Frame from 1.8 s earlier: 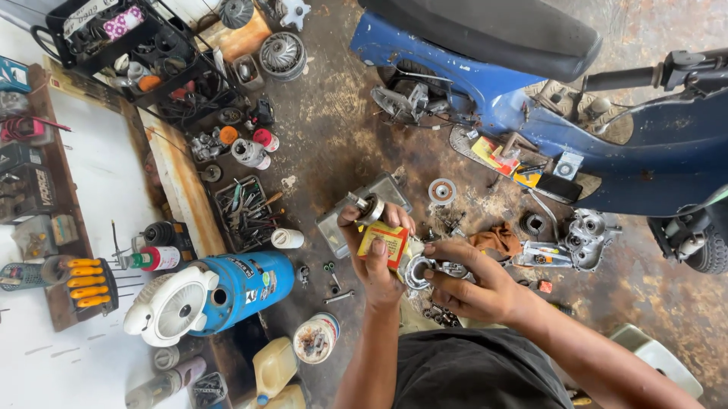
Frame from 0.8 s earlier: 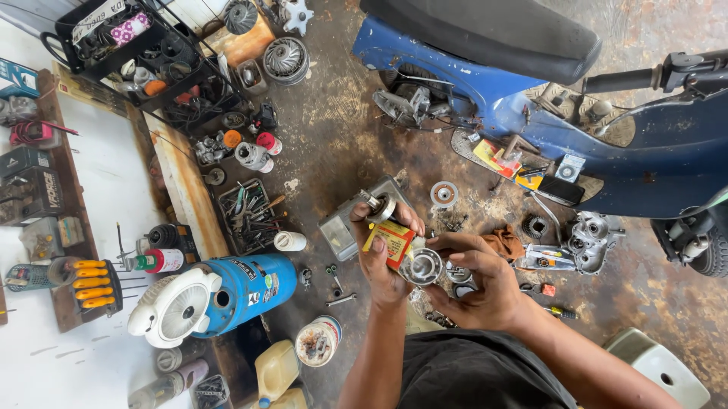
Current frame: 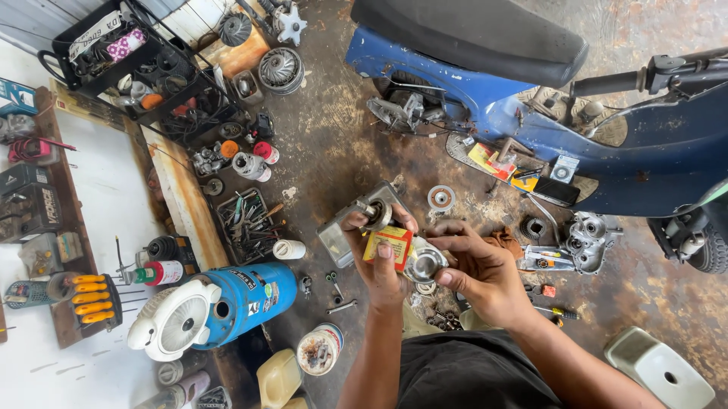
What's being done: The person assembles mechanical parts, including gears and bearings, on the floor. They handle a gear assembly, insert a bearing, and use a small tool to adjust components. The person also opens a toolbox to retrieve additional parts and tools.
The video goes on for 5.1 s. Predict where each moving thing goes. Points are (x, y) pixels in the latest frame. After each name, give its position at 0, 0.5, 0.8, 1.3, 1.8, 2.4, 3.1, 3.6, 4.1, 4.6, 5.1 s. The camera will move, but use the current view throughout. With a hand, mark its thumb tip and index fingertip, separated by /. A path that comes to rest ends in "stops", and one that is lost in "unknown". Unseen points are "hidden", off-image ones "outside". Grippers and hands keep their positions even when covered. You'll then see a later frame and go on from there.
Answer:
metal gear shaft assembly: (378, 215) (386, 208) (389, 210) (387, 217) (386, 224) (387, 223) (389, 221) (395, 224) (399, 227) (400, 223) (399, 216)
red and yellow bearing box: (389, 247) (393, 242) (395, 246) (394, 251) (393, 258) (396, 257) (397, 255) (402, 259) (405, 261) (406, 258) (403, 252)
large silver bearing in plastic wrap: (424, 265) (420, 263) (422, 267) (425, 269) (424, 271) (425, 272) (429, 276) (429, 279) (430, 281) (432, 278) (429, 275)
left hand: (384, 247)/(366, 220) (364, 239)/(377, 214) (370, 239)/(378, 216) (384, 246)/(374, 224) (368, 253)/(375, 235) (373, 246)/(375, 235) (375, 243)/(376, 231) (379, 246)/(382, 231) (380, 249)/(384, 233) (383, 244)/(386, 229) (380, 237)/(383, 225)
right hand: (434, 275)/(427, 243) (433, 285)/(433, 245) (431, 289)/(432, 249) (435, 288)/(435, 256) (436, 288)/(433, 256) (438, 292)/(434, 260) (434, 299)/(427, 261) (435, 297)/(428, 259) (436, 298)/(431, 259) (437, 296)/(432, 257) (436, 301)/(430, 253)

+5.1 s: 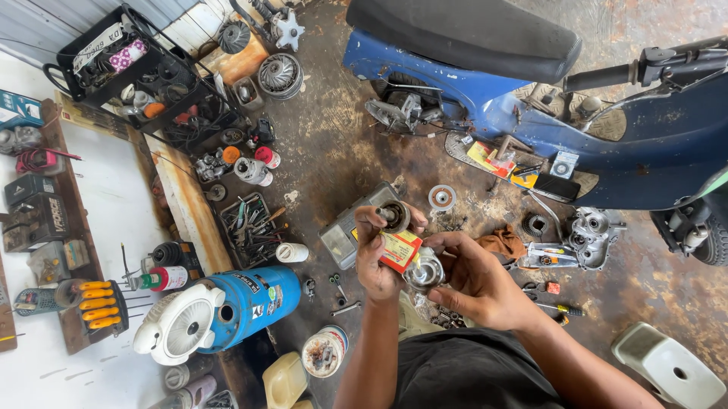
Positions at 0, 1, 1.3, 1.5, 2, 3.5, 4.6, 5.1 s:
metal gear shaft assembly: (392, 215) (397, 212) (396, 210) (403, 214) (429, 208) (427, 178) (358, 219) (274, 189)
red and yellow bearing box: (398, 250) (402, 246) (402, 246) (410, 246) (433, 236) (481, 148) stops
large silver bearing in plastic wrap: (423, 272) (428, 269) (428, 267) (434, 266) (455, 256) (483, 154) stops
left hand: (374, 236)/(378, 224) (381, 232)/(383, 221) (380, 231)/(384, 220) (385, 231)/(388, 220) (421, 227)/(422, 219) (427, 175)/(432, 175) (363, 218)/(365, 215) (273, 190)/(280, 183)
right hand: (431, 297)/(424, 250) (436, 295)/(430, 248) (436, 293)/(428, 247) (443, 270)/(436, 246) (453, 254)/(456, 241) (483, 156)/(488, 158) (407, 228)/(407, 230) (315, 170)/(314, 173)

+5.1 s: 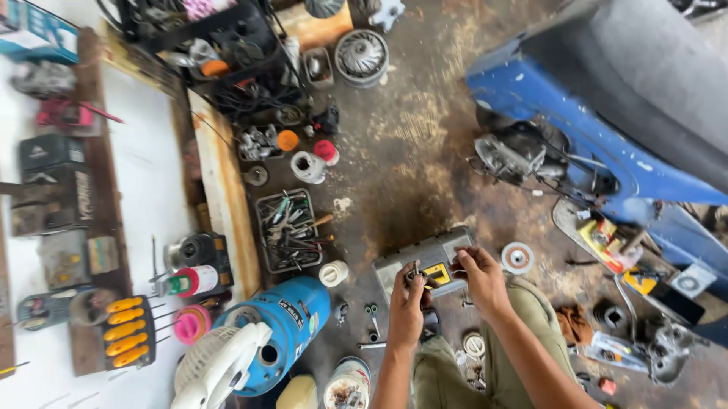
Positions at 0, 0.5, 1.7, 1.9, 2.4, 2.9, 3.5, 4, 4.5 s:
metal gear shaft assembly: (414, 274) (459, 122) (578, 87) (543, 161) (476, 250) (494, 292) (449, 262) (457, 259) hidden
left hand: (418, 280)/(420, 265) (475, 130)/(462, 114) (551, 90)/(596, 84) (524, 161)/(556, 164) (470, 251)/(474, 253) (489, 294)/(491, 297) (448, 260)/(449, 265) (441, 236)/(455, 258) (460, 265)/(470, 278)
right hand: (463, 254)/(455, 252) (492, 125)/(481, 121) (582, 101)/(580, 100) (539, 182)/(531, 175) (441, 293)/(441, 290) (433, 254)/(443, 278) (412, 244)/(438, 258) (420, 247)/(451, 276) (430, 266)/(445, 293)

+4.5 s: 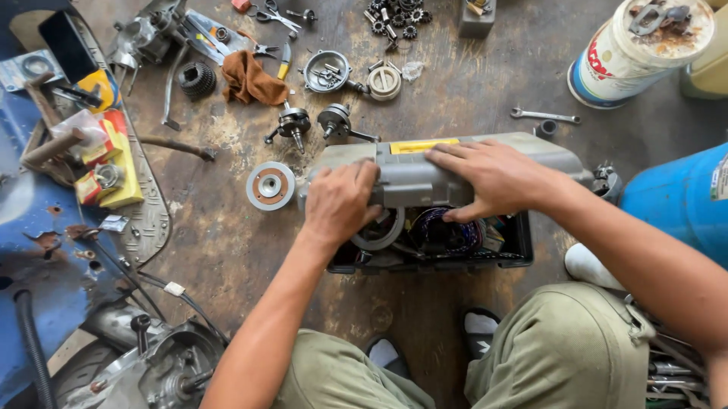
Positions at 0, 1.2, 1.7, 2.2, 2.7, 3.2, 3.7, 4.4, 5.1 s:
metal gear shaft assembly: hidden (297, 178) (296, 165) (340, 171) (372, 185) (366, 189) (335, 172) (315, 190) (354, 195)
gray toolbox with yellow handle: (438, 204) (421, 206) (426, 207) (434, 217) (418, 224) (420, 222) (421, 207) stops
left hand: (374, 204)/(367, 173) (330, 174)/(302, 169) (309, 153)/(302, 161) (354, 162)/(344, 173) (386, 180)/(372, 186) (382, 187)/(371, 189) (353, 171)/(340, 166) (336, 186)/(322, 186) (382, 201)/(374, 182)
right hand: (446, 223)/(431, 155) (465, 117)/(447, 96) (658, 111)/(656, 76) (548, 119)/(525, 115) (518, 125)/(503, 146) (514, 122)/(508, 134) (413, 192)/(412, 183) (378, 207)/(380, 189) (399, 195)/(386, 170)

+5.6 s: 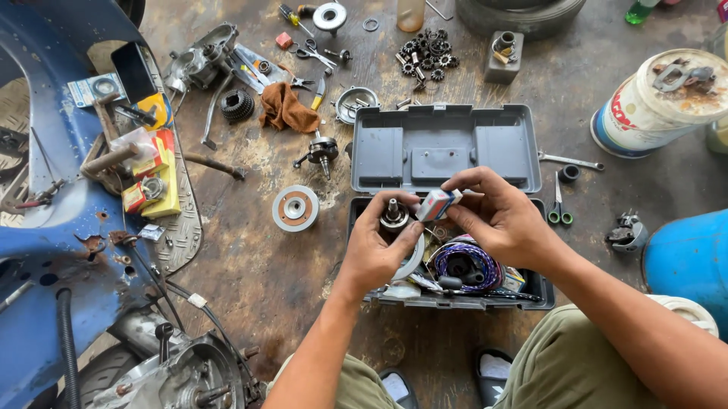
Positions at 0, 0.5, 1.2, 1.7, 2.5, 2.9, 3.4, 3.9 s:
metal gear shaft assembly: (394, 217) (398, 219) (405, 224) (411, 227) (398, 227) (399, 228) (399, 236) (395, 229)
white and blue ASB bearing box: (437, 204) (431, 207) (434, 217) (438, 221) (427, 216) (427, 221) (424, 232) (418, 224)
left hand: (421, 224)/(418, 199) (429, 217)/(427, 202) (434, 222)/(431, 205) (439, 226)/(434, 208) (421, 222)/(424, 200) (414, 221)/(425, 204) (422, 235)/(429, 215) (396, 227)/(420, 202)
right hand: (452, 213)/(444, 185) (458, 217)/(452, 206) (454, 227)/(441, 215) (459, 226)/(442, 208) (435, 230)/(438, 210) (431, 239)/(439, 218) (435, 240)/(446, 231) (437, 253)/(474, 253)

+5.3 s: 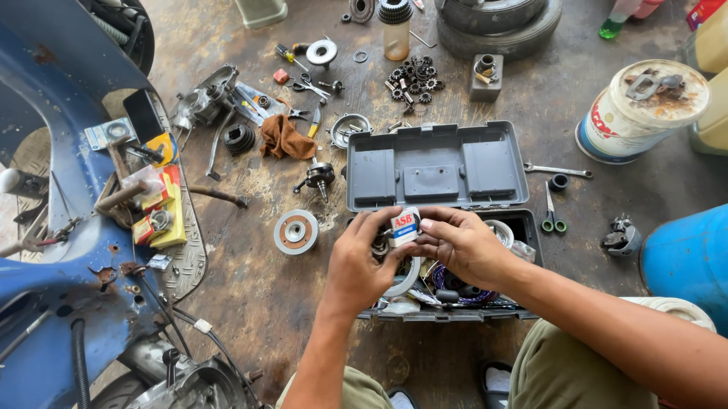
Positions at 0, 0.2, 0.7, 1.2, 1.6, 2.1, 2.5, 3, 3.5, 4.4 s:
metal gear shaft assembly: (380, 243) (371, 239) (368, 244) (364, 238) (390, 254) (401, 254) (404, 261) (402, 253) stops
white and blue ASB bearing box: (405, 226) (398, 225) (399, 232) (392, 220) (416, 242) (451, 253) (449, 268) (445, 259) (441, 262) (442, 237)
small black-sealed bearing: hidden hidden (420, 228) (439, 216) (433, 230) (429, 243) (421, 265) (415, 253) (410, 255) (426, 207)
left hand: (414, 247)/(401, 209) (410, 248)/(393, 208) (409, 255)/(394, 218) (406, 245)/(382, 203) (435, 269)/(415, 221) (437, 282)/(398, 216) (412, 281)/(397, 218) (409, 269)/(399, 230) (406, 269)/(392, 232) (440, 267)/(419, 221)
right hand: (428, 221)/(412, 209) (427, 224)/(416, 209) (425, 232)/(422, 220) (455, 223)/(455, 216) (420, 253)/(445, 240) (422, 258)/(441, 235) (428, 276)/(429, 254) (423, 268)/(409, 236) (414, 271)/(404, 232) (429, 225)/(452, 186)

